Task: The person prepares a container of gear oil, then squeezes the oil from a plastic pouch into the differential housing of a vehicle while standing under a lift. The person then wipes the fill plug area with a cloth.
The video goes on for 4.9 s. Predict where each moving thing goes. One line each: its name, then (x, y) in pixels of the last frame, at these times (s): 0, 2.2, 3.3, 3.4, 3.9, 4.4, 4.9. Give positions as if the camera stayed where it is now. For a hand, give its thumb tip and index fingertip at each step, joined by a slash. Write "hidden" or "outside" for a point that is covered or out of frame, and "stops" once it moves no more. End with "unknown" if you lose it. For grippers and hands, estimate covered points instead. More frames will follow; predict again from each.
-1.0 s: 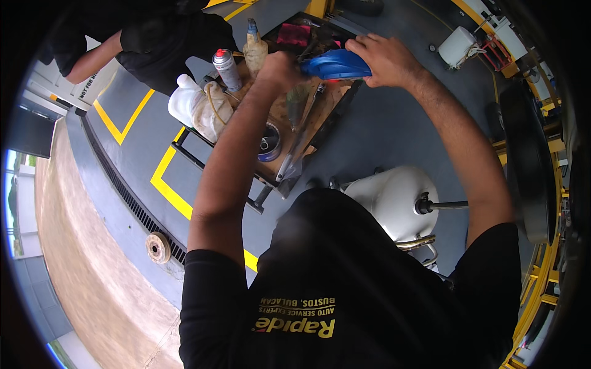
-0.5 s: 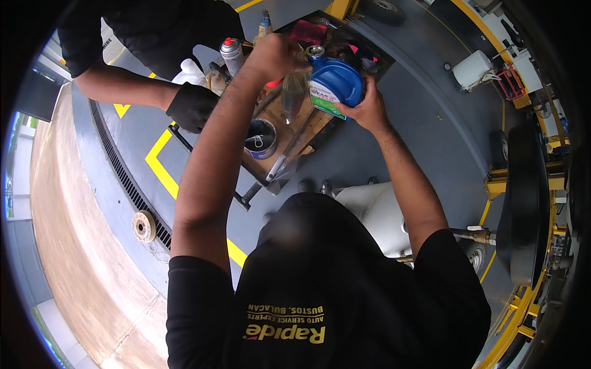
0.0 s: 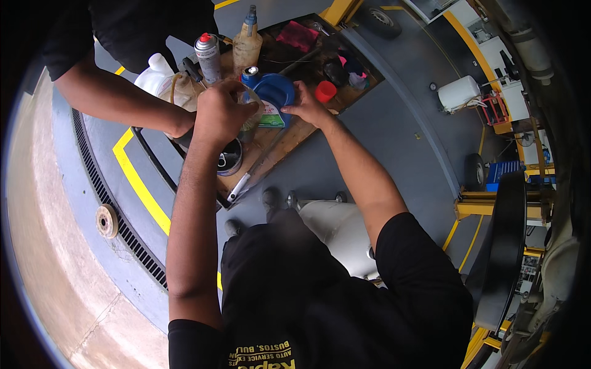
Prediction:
clear plastic oil pouch: (248, 115) (255, 140) (261, 142) (262, 139) (247, 135) (243, 130) (240, 126)
pink and navy cloth: (351, 65) (307, 93) (317, 172) (297, 244) (300, 278) (328, 286) (363, 267)
left hand: (253, 107)/(241, 89) (254, 152)/(249, 136) (258, 146)/(257, 131) (261, 138)/(260, 123) (250, 122)/(248, 105) (246, 110)/(243, 94) (240, 100)/(239, 95)
right hand: (280, 109)/(286, 85) (305, 71)/(293, 73) (335, 150)/(322, 157) (303, 219)/(296, 226) (296, 268)/(295, 259) (332, 285)/(335, 273) (331, 268)/(348, 264)

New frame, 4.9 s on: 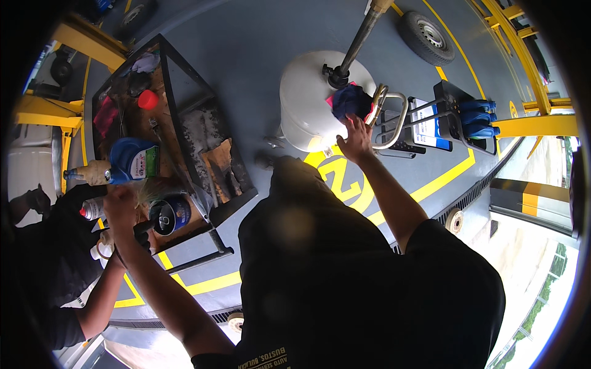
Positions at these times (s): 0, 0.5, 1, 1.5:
clear plastic oil pouch: (153, 191) (132, 165) (367, 134) (433, 81)
left hand: (129, 190)/(129, 188) (116, 150)/(114, 142) (356, 116)/(359, 108) (418, 61)/(417, 59)
right hand: (340, 137)/(343, 118) (301, 124)/(296, 107) (358, 115)/(358, 98) (444, 70)/(440, 65)

